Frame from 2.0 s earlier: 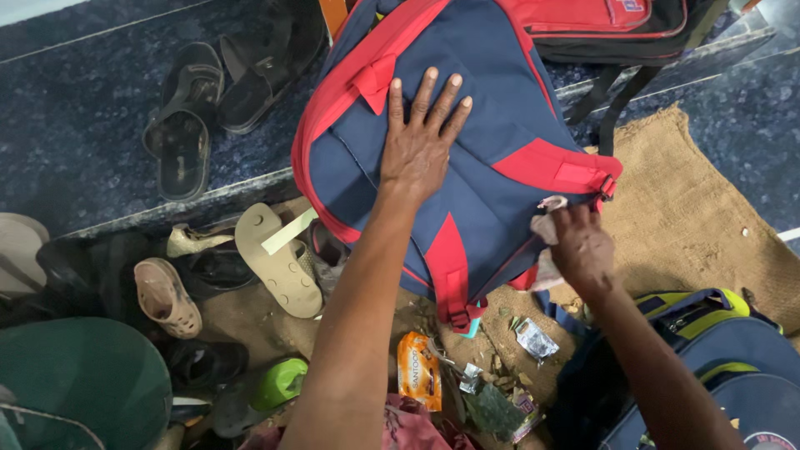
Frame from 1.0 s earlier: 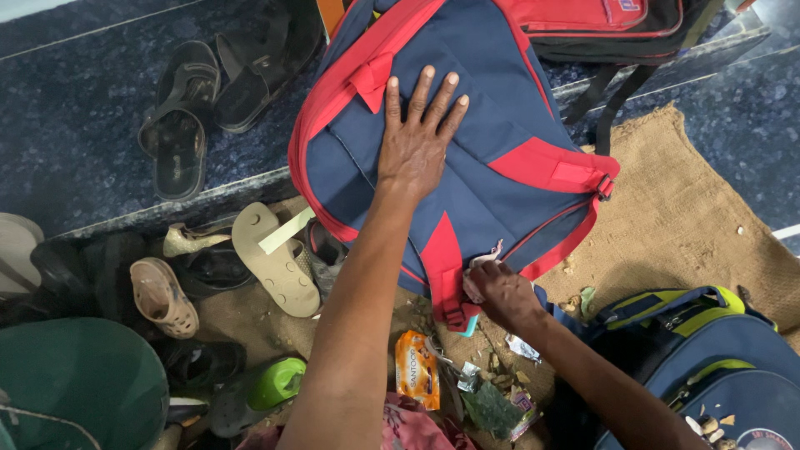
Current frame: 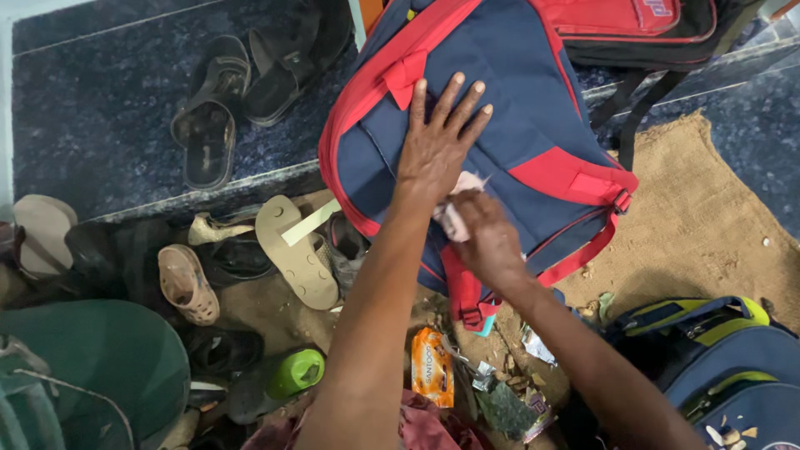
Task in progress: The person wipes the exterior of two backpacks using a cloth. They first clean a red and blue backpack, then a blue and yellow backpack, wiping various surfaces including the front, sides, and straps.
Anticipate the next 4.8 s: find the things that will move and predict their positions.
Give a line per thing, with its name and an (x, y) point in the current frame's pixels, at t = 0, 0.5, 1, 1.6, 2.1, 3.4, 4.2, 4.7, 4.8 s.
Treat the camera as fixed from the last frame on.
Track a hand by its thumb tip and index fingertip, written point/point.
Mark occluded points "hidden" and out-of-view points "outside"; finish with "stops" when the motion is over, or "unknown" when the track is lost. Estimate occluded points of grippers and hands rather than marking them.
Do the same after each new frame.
red and blue backpack: (472, 153) (469, 151) (468, 145) (467, 150) (478, 152) (469, 157) (460, 154) (459, 142) (460, 143)
pale pink cloth: (458, 210) (494, 280) (439, 239) (524, 228) (451, 231) (516, 153) (616, 158) (540, 236) (528, 251)
left hand: (454, 148)/(486, 107) (442, 140)/(460, 104) (418, 223)/(452, 144) (446, 143)/(471, 106) (437, 157)/(470, 116) (473, 191)/(496, 119) (497, 201)/(546, 142) (522, 208)/(539, 157) (514, 200)/(541, 152)
right hand: (456, 245)/(450, 200) (482, 309)/(458, 291) (435, 288)/(411, 259) (515, 261)/(508, 242) (420, 273)/(404, 240) (499, 202)/(507, 145) (634, 189)/(635, 156) (557, 246)/(553, 218) (544, 260)/(538, 234)

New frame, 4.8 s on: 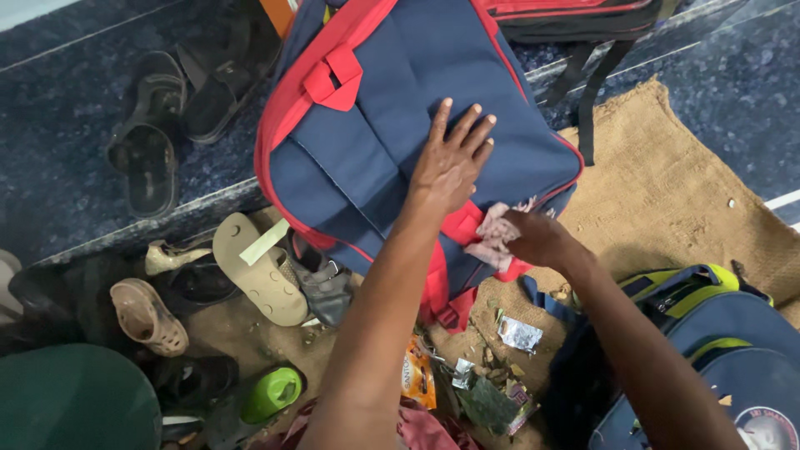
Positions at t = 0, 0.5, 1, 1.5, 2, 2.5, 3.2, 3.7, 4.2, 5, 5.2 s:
red and blue backpack: (410, 138) (415, 145) (409, 146) (399, 142) (401, 141) (404, 143) (413, 138) (428, 146) (424, 155) (479, 215) (500, 233)
pale pink cloth: (496, 235) (528, 119) (541, 133) (552, 191) (556, 210) (549, 199) (549, 227) (519, 192) (429, 142) (667, 93) (727, 108)
left hand: (472, 188)/(491, 137) (470, 162)/(492, 121) (470, 164)/(484, 130) (470, 165)/(487, 133) (470, 164)/(489, 134) (472, 165)/(490, 136) (458, 138)/(463, 107) (400, 106)/(388, 20) (395, 66)/(347, 5) (558, 150)/(558, 122) (594, 170)/(601, 145)
right hand: (512, 242)/(504, 217) (534, 138)/(538, 79) (531, 180)/(520, 158) (531, 232)/(530, 202) (565, 201)/(557, 186) (531, 237)/(519, 216) (553, 234)/(537, 211) (523, 173)/(523, 146) (433, 184)/(412, 153) (657, 131)/(685, 61) (670, 150)/(691, 67)

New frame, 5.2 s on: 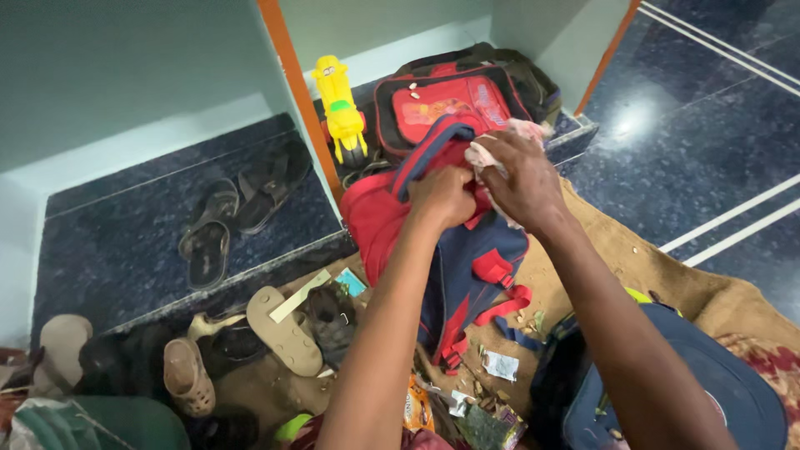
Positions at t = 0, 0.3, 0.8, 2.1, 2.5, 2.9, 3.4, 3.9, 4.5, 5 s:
red and blue backpack: (438, 238) (438, 237) (454, 239) (478, 223) (477, 228) (476, 227) (485, 226) (484, 221) (485, 220) (496, 224)
pale pink cloth: (498, 150) (515, 170) (530, 161) (542, 132) (533, 154) (546, 130) (522, 177) (545, 144) (543, 152) (572, 142)
left hand: (473, 193)/(478, 186) (490, 195)/(489, 193) (464, 167)/(442, 149) (518, 167)/(513, 127) (516, 142)/(520, 126) (528, 148)/(518, 125) (491, 131)/(525, 129) (521, 145)/(528, 130) (517, 145)/(526, 124) (598, 209)/(561, 126)
right hand: (486, 169)/(480, 138) (499, 170)/(495, 147) (515, 185)/(510, 157) (535, 168)/(546, 122) (520, 185)/(531, 170) (542, 158)/(549, 129) (514, 209)/(521, 188) (540, 173)/(547, 145) (544, 170)/(544, 148) (560, 152)/(571, 132)

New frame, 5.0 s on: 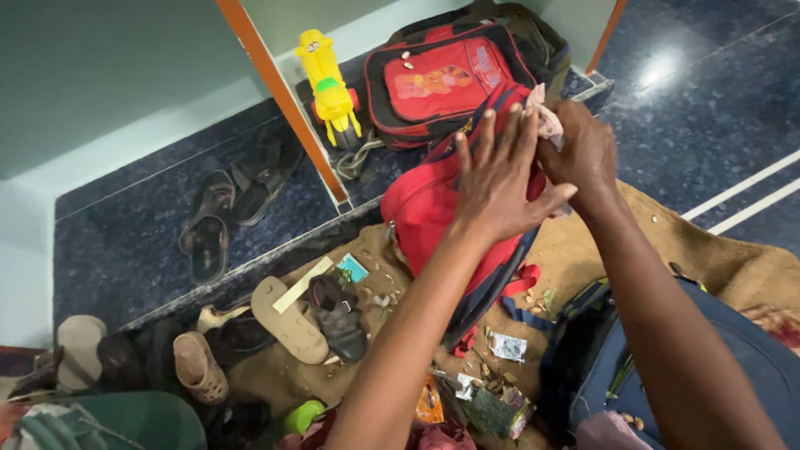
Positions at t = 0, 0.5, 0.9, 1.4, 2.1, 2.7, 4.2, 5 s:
red and blue backpack: (469, 215) (463, 214) (463, 211) (467, 217) (457, 213) (450, 194) (410, 200) (422, 187)
pale pink cloth: (545, 121) (550, 116) (600, 93) (553, 121) (547, 125) (525, 108) (485, 144) (551, 177)
left hand: (574, 192)/(528, 106) (534, 204)/(533, 156) (524, 232)/(526, 176) (518, 218)/(521, 177) (520, 170)/(516, 139) (459, 115)/(464, 98) (442, 161)/(455, 127) (465, 117)/(482, 94)
right hand: (533, 133)/(544, 111) (550, 118)/(558, 93) (617, 93)/(625, 69) (542, 130)/(556, 120) (545, 133)/(549, 117) (526, 112)/(528, 77) (492, 173)/(478, 146) (546, 177)/(533, 155)

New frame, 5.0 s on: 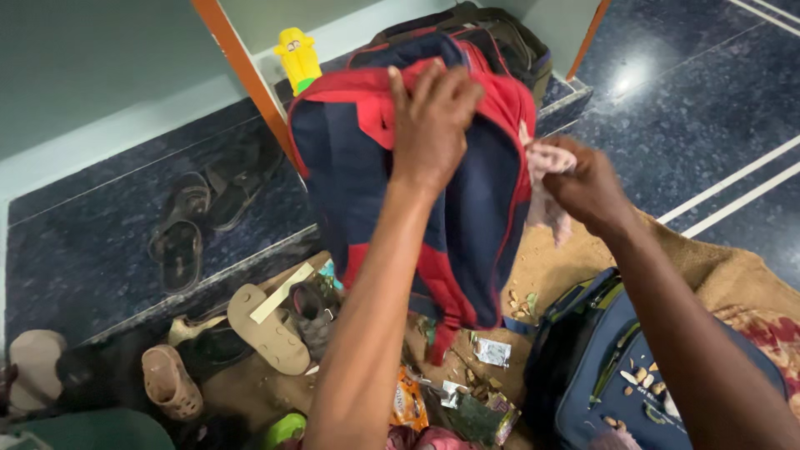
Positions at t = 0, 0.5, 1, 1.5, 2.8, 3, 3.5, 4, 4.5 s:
red and blue backpack: (415, 181) (458, 200) (448, 202) (452, 198) (443, 195) (443, 196) (434, 198) (431, 200) (427, 196)
pale pink cloth: (548, 172) (486, 166) (466, 156) (439, 138) (422, 153) (420, 160) (439, 247) (406, 178) (433, 146)
left hand: (460, 108)/(478, 85) (395, 122)/(405, 110) (431, 125)/(356, 71) (414, 119)/(360, 64) (405, 119)/(338, 108) (403, 117)/(351, 100) (376, 125)/(327, 97) (370, 127)/(321, 101) (370, 130)/(323, 101)
right hand: (543, 172)/(529, 149) (491, 191)/(475, 161) (472, 181)/(456, 151) (451, 169)/(431, 135) (437, 190)/(410, 147) (438, 201)/(410, 159) (451, 255)/(420, 239) (422, 220)/(394, 188) (449, 176)/(426, 140)

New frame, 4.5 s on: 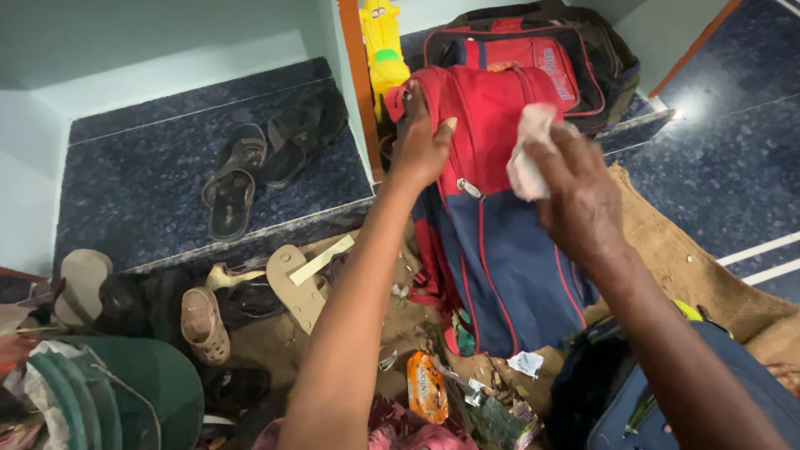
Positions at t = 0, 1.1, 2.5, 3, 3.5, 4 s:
red and blue backpack: (498, 202) (494, 201) (500, 207) (512, 201) (561, 46) (526, 67)
pale pink cloth: (531, 153) (527, 147) (596, 237) (622, 218) (657, 8) (558, 88)
left hand: (452, 121)/(409, 82) (444, 120)/(397, 79) (456, 116)/(412, 92) (461, 111)/(456, 88) (452, 46)/(442, 34) (470, 122)/(429, 103)
right hand: (540, 187)/(527, 144) (533, 182)/(521, 140) (566, 228)/(568, 222) (600, 217)/(601, 208) (632, 13)/outside (547, 99)/(541, 85)

